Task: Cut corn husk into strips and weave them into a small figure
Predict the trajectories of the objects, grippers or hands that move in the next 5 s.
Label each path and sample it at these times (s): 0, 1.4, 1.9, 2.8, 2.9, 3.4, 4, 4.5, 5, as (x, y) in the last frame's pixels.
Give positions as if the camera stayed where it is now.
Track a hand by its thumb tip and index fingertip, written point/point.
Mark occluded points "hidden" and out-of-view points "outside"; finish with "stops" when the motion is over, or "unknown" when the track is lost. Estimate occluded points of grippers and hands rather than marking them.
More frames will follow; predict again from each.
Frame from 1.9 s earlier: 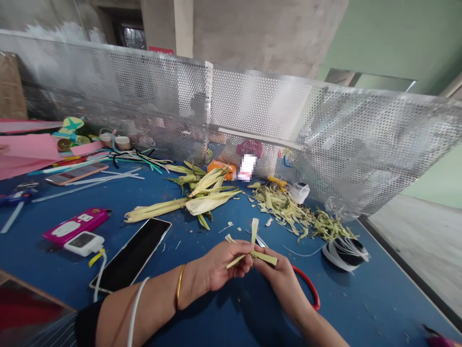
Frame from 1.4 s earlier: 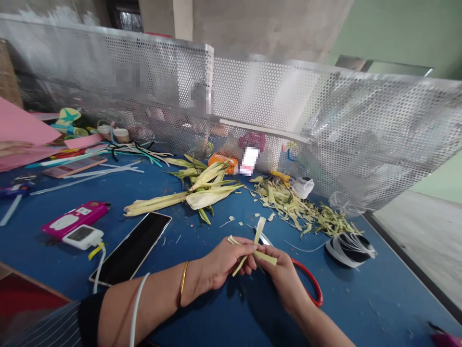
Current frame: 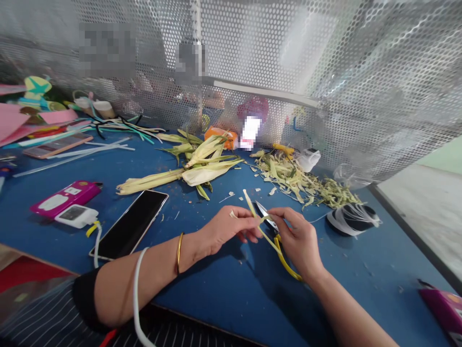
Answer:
small woven corn husk figure: (258, 222) (252, 217) (260, 240) (257, 220) (256, 219) (259, 223) (260, 219) (253, 214) (254, 217)
left hand: (265, 219)/(261, 229) (258, 220)/(257, 223) (260, 239)/(256, 255) (265, 222)/(265, 228) (264, 222)/(265, 227) (263, 226)/(268, 223) (262, 229)/(267, 226) (258, 220)/(257, 218) (259, 225)/(261, 224)
right hand: (274, 214)/(267, 216) (263, 227)/(260, 224) (265, 228)/(269, 238) (262, 230)/(257, 230) (259, 232)/(252, 230) (264, 224)/(263, 233) (260, 220)/(263, 232) (267, 224)/(259, 216) (262, 230)/(252, 227)

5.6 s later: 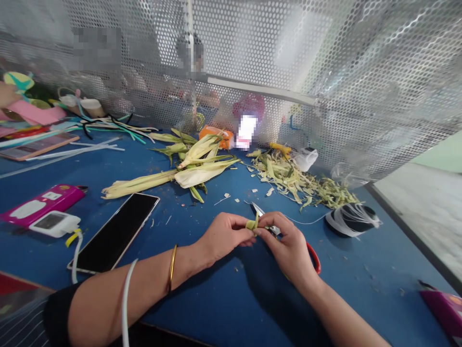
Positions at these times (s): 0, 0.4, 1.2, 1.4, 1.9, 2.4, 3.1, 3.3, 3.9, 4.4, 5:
small woven corn husk figure: (253, 226) (248, 219) (249, 222) (250, 223) (249, 223) (249, 217) (252, 227) (252, 228) (253, 228) (255, 233) (255, 235)
left hand: (259, 236)/(262, 238) (257, 229)/(256, 230) (258, 232)/(255, 234) (259, 232)/(258, 233) (257, 229)/(255, 228) (255, 221)/(252, 224) (259, 232)/(248, 227) (260, 234)/(249, 228) (258, 233)/(249, 228) (258, 239)/(251, 232) (257, 242)/(255, 242)
right hand: (257, 227)/(260, 233) (258, 227)/(255, 225) (262, 230)/(254, 233) (260, 236)/(255, 244) (254, 248)/(246, 248) (269, 221)/(266, 212) (260, 228)/(257, 231) (258, 228)/(257, 230) (257, 231)/(259, 235) (260, 233)/(261, 240) (259, 234)/(266, 227)

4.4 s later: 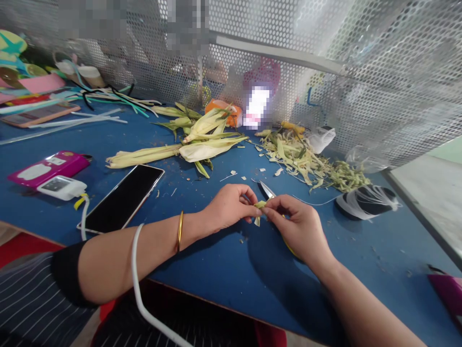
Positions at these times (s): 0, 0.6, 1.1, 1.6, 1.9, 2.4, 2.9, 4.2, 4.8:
small woven corn husk figure: (260, 207) (260, 210) (259, 203) (263, 217) (266, 224) (266, 220) (255, 195) stops
left hand: (263, 214)/(256, 206) (262, 216)/(259, 217) (265, 209)/(267, 211) (265, 221)/(261, 229) (267, 230)/(260, 239) (278, 228)/(264, 234) (272, 201)/(261, 207) (274, 200)/(265, 197) (263, 183)/(264, 193)
right hand: (265, 208)/(266, 215) (265, 208)/(272, 202) (268, 203)/(271, 199) (263, 202)/(264, 211) (265, 204)/(269, 212) (264, 199)/(269, 208) (269, 212)/(257, 208) (261, 236)/(247, 226) (265, 201)/(264, 214)

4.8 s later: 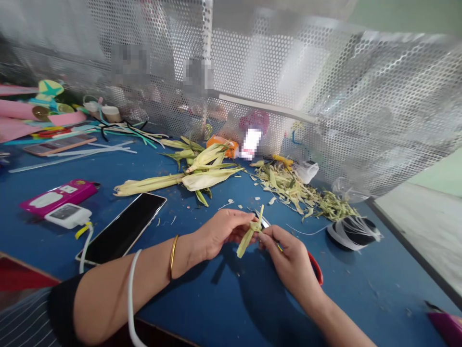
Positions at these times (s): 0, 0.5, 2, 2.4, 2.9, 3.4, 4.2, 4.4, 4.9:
small woven corn husk figure: (255, 227) (256, 227) (259, 260) (261, 261) (258, 226) (260, 227) (260, 231) (257, 224) (255, 226)
left hand: (259, 214)/(261, 224) (267, 233)/(264, 232) (271, 254)/(265, 264) (267, 261)/(262, 272) (265, 230)/(266, 232) (270, 236)/(271, 234) (265, 232)/(262, 226) (262, 223)/(259, 221) (263, 226)/(257, 231)
right hand: (262, 232)/(262, 245) (261, 238)/(262, 255) (257, 236)/(259, 242) (260, 234)/(264, 243) (276, 235)/(268, 229) (262, 248)/(252, 242) (261, 257)/(249, 250) (270, 234)/(268, 227) (256, 239)/(259, 253)

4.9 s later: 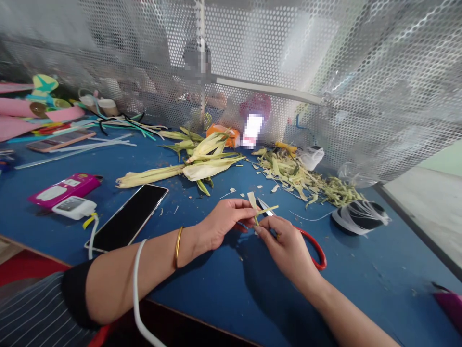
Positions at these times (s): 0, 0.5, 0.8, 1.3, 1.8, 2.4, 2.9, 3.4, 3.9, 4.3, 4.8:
small woven corn husk figure: (256, 212) (255, 212) (258, 217) (261, 224) (259, 220) (259, 220) (262, 226) (258, 216) (254, 216) (253, 213) (256, 223)
left hand: (264, 212)/(258, 217) (262, 210)/(257, 215) (266, 211)/(257, 221) (270, 222)/(260, 231) (264, 217)/(260, 224) (258, 221)/(259, 225) (268, 223)/(258, 234) (264, 210)/(262, 218) (259, 215)/(255, 217) (258, 199)/(259, 214) (267, 218)/(259, 224)
right hand: (257, 225)/(261, 238) (258, 223)/(261, 240) (268, 210)/(265, 224) (270, 213)/(269, 221) (264, 219)/(263, 222) (263, 219)/(263, 222) (270, 213)/(268, 220) (258, 221)/(256, 232) (264, 223)/(263, 232) (266, 217)/(262, 220) (276, 217)/(264, 216)

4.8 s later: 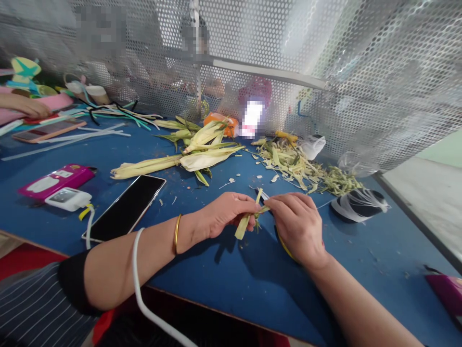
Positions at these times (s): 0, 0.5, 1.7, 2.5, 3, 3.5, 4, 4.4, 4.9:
small woven corn husk figure: (255, 212) (257, 212) (258, 212) (260, 207) (251, 218) (257, 217) (255, 202) (246, 185) (233, 180)
left hand: (266, 207)/(258, 213) (270, 204)/(261, 215) (266, 211)/(263, 213) (268, 213)/(266, 209) (257, 228)/(262, 233) (263, 229)/(262, 236) (261, 202)/(261, 201) (241, 187)/(246, 187) (230, 179)/(234, 174)
right hand: (275, 206)/(264, 205) (262, 205)/(267, 211) (262, 204)/(267, 206) (273, 200)/(273, 203) (258, 213)/(257, 217) (264, 211)/(264, 220) (268, 204)/(268, 211) (282, 180)/(275, 177) (288, 161)/(288, 162)

